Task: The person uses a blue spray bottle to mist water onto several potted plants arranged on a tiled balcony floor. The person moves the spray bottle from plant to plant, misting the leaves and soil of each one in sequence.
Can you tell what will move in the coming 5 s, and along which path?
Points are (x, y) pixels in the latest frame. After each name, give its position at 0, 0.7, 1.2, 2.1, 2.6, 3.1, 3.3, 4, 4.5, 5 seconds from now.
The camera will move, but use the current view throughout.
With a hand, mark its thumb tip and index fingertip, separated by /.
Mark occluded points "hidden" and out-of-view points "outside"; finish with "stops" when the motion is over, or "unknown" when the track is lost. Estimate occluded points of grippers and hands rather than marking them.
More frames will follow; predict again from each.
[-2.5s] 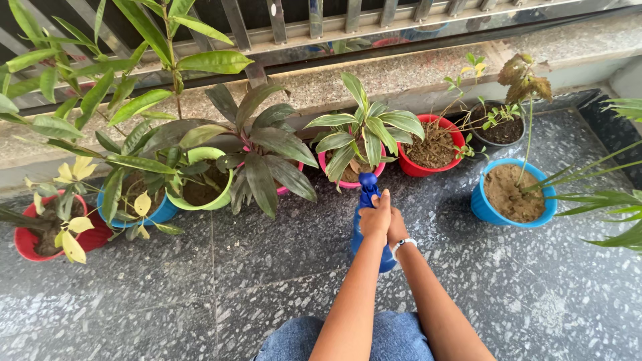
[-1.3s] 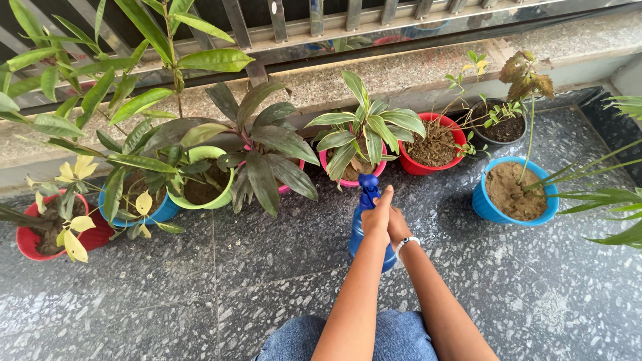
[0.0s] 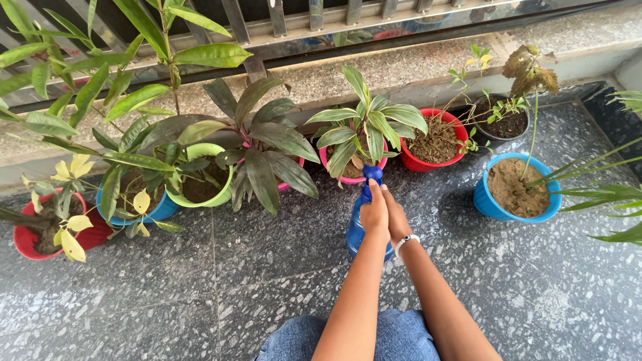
blue pump spray bottle: (369, 215) (370, 213) (372, 217) (373, 220) (372, 219) (373, 220) (378, 220) (383, 224) (384, 220) (416, 204)
left hand: (373, 181)/(379, 203) (373, 188)/(378, 204) (375, 186)/(379, 204) (390, 188)/(385, 202) (394, 188)/(387, 203) (395, 186)/(387, 203) (395, 185)/(388, 201) (391, 186)/(385, 200) (396, 187)/(387, 202) (448, 186)/(426, 203)
right hand: (384, 188)/(371, 201) (385, 192)/(375, 198) (384, 194)/(375, 205) (381, 196)/(376, 207) (382, 194)/(375, 207) (383, 196)/(377, 207) (383, 196)/(379, 209) (383, 198)/(376, 206) (387, 195)/(379, 206) (430, 184)/(421, 193)

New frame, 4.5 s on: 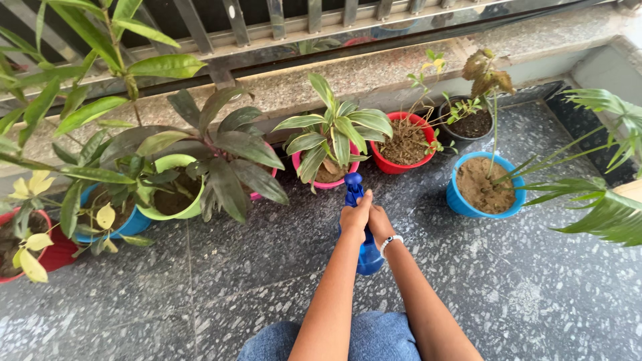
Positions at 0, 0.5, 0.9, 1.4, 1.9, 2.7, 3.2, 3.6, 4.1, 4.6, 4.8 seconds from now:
blue pump spray bottle: (360, 226) (390, 208) (400, 209) (399, 201) (399, 197) (401, 196) (400, 198) (399, 200) (401, 204) (409, 203) (404, 209)
left hand: (370, 192)/(363, 207) (418, 190)/(400, 207) (419, 188)/(409, 197) (423, 177)/(401, 190) (420, 168)/(401, 187) (418, 169)/(405, 185) (418, 170)/(403, 186) (419, 169)/(405, 188) (428, 170)/(429, 157) (451, 145)/(449, 130) (433, 170)/(433, 154)
right hand: (361, 201)/(355, 212) (403, 188)/(395, 196) (409, 194)/(400, 198) (413, 186)/(408, 190) (409, 187)/(408, 189) (407, 185)/(409, 188) (409, 186)/(408, 188) (411, 187)/(407, 190) (408, 209)/(407, 210) (418, 208)/(410, 212) (413, 206)/(408, 208)

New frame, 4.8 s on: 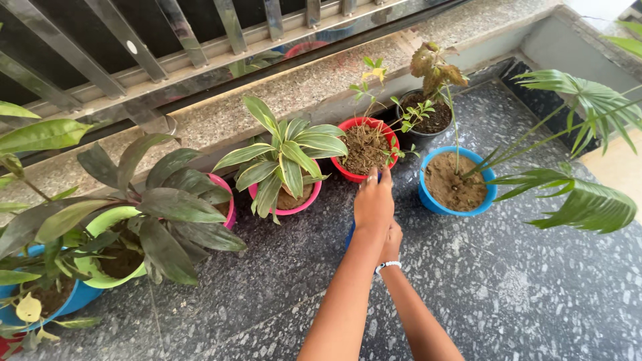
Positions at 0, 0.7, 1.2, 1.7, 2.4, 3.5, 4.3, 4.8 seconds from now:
blue pump spray bottle: (366, 227) (366, 230) (369, 228) (369, 228) (361, 229) (368, 231) (411, 237) (411, 237)
left hand: (388, 183)/(384, 165) (387, 147)/(381, 132) (377, 187)/(373, 170) (384, 148)/(377, 136) (371, 187)/(372, 180) (373, 194)/(373, 184) (461, 193)/(470, 171) (444, 211)/(452, 195)
right hand: (376, 219)/(373, 221) (384, 213)/(371, 218) (382, 208)/(372, 209) (384, 211)/(371, 217) (378, 211)/(371, 206) (380, 213)/(371, 205) (418, 230)/(422, 232) (425, 229)/(424, 227)

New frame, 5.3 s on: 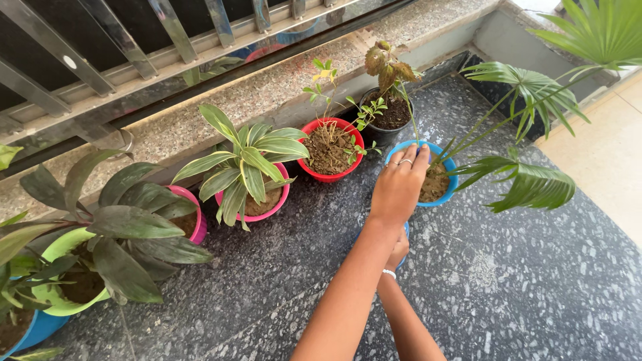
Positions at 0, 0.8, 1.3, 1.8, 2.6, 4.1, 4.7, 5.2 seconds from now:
blue pump spray bottle: (386, 231) (384, 230) (386, 231) (387, 232) (373, 170) (369, 169) (374, 171) (364, 180)
left hand: (417, 168)/(422, 145) (397, 189)/(405, 168) (413, 177)/(413, 164) (392, 205)/(394, 195) (385, 145)/(400, 105) (379, 159)/(377, 121) (395, 140)/(394, 112) (386, 163)/(391, 126)
right hand: (386, 225)/(385, 224) (389, 221)/(382, 222) (392, 223)/(384, 223) (391, 224)/(382, 224) (373, 179)/(375, 180) (379, 172)/(371, 175) (381, 175)/(373, 184) (371, 180)/(370, 184)

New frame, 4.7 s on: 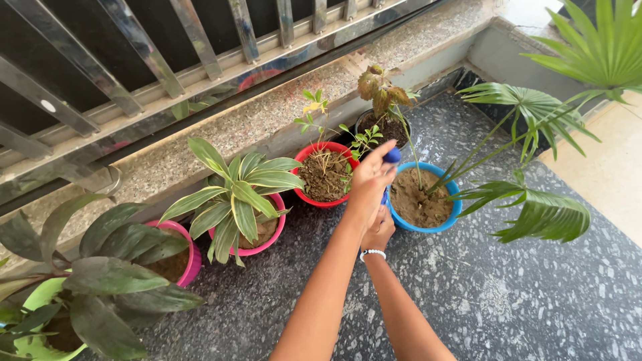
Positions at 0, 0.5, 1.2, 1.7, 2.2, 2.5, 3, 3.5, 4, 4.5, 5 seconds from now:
blue pump spray bottle: (374, 205) (364, 214) (367, 212) (366, 214) (359, 215) (356, 218) (320, 242) (321, 255) (316, 259) (319, 254) (316, 261)
left hand: (394, 175)/(393, 145) (386, 199)/(390, 159) (392, 187)/(391, 160) (394, 188)/(395, 158) (387, 203)/(379, 179) (391, 178)/(381, 156) (346, 189)/(337, 171) (329, 219)/(325, 210) (319, 185)/(313, 171) (322, 218)/(318, 214) (320, 190)/(310, 172)
right hand: (382, 206)/(374, 215) (371, 211)/(371, 215) (371, 212)/(374, 210) (366, 218)/(369, 221) (368, 222)/(370, 226) (368, 226)/(370, 231) (330, 248)/(333, 251) (320, 244)/(323, 242) (315, 245)/(317, 242) (320, 239)/(318, 238) (322, 246)/(319, 239)

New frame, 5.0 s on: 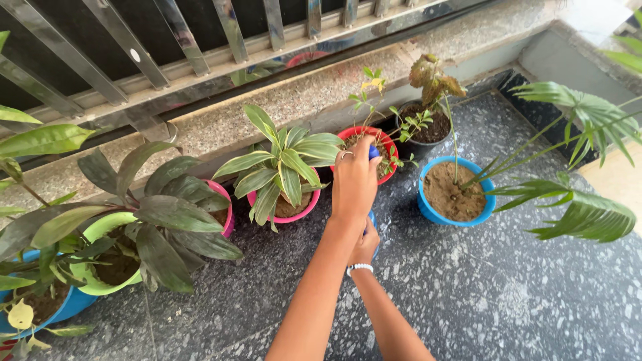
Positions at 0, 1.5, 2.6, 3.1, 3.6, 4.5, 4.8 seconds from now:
left hand: (377, 158)/(371, 140) (383, 154)/(375, 139) (386, 150)/(378, 134) (371, 198)/(364, 184) (373, 193)/(367, 179) (372, 196)/(365, 188) (377, 173)/(365, 158)
right hand: (361, 217)/(357, 212) (364, 219)/(357, 229) (367, 219)/(357, 229) (366, 218)/(356, 226) (364, 217)/(354, 224) (364, 218)/(356, 219) (366, 217)/(356, 227)

